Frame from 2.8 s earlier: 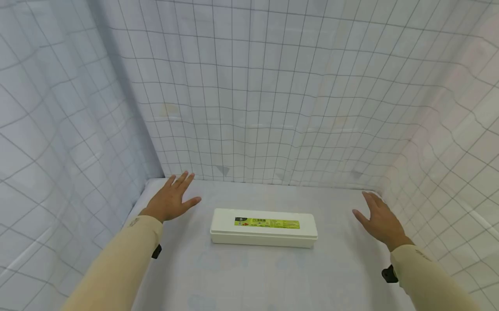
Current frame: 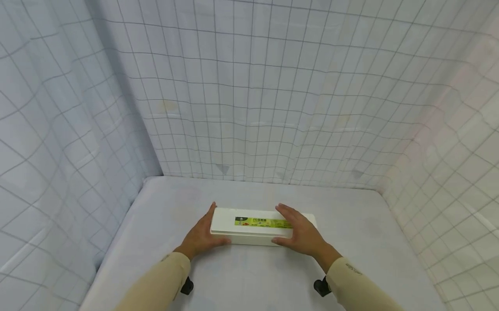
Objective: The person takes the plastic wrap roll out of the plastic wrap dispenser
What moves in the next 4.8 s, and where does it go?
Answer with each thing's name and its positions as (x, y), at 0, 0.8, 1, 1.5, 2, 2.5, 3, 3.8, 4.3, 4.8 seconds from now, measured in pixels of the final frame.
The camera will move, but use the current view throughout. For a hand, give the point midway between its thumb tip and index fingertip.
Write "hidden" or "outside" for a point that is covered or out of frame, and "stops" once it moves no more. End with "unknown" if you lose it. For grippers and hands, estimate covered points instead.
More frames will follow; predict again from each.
left hand: (214, 221) (222, 226) stops
right hand: (266, 224) (252, 229) (250, 229) (251, 225) stops

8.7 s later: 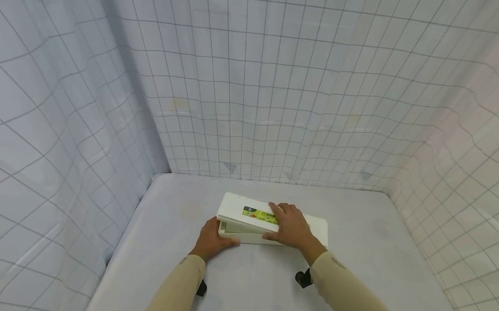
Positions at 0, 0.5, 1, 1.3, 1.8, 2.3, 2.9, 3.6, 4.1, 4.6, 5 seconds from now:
white dispenser lid with green label: (273, 219) (276, 218) (283, 218) (287, 217) (294, 218) (300, 219) (310, 219) (319, 221) (325, 223) (330, 225) (335, 227)
right hand: (258, 219) (261, 219) (267, 217) (271, 217) (278, 218) (285, 218) (294, 218) (303, 219) unknown

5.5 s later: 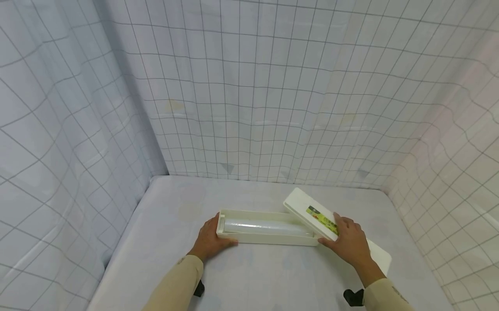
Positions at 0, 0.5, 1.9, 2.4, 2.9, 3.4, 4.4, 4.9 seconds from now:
white dispenser lid with green label: (338, 230) (345, 233) (365, 245) (372, 249) (381, 255) (390, 265) (406, 275) (409, 277)
right hand: (318, 226) (325, 227) (347, 239) (354, 242) (363, 248) (371, 256) (386, 270) (389, 273)

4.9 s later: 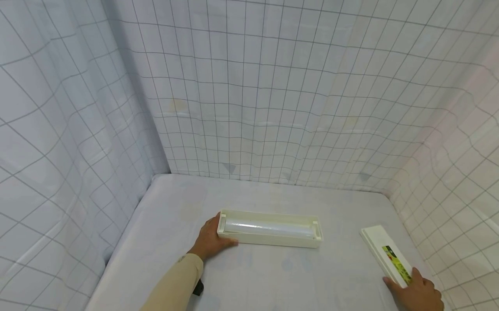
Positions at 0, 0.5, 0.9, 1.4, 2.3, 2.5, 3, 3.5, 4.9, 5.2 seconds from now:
right hand: (389, 276) (388, 274) (386, 263) (380, 243) (355, 218) (347, 217) (323, 217) (304, 225) (284, 230) (280, 232)

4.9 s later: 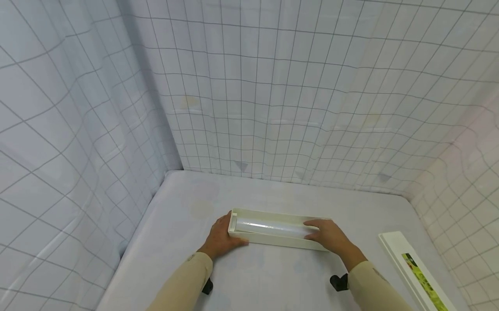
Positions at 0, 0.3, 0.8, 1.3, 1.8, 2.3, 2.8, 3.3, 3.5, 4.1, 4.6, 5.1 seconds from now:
clear plastic wrap roll: (280, 229) (280, 229) (279, 231) (280, 230) (280, 229) (280, 229) (280, 228) (282, 226) (284, 225) (289, 223) (301, 221) (316, 215)
right hand: (296, 231) (293, 234) (288, 234) (288, 233) (288, 231) (288, 231) (289, 229) (294, 228) (296, 227) (303, 226) (312, 226) (324, 222)

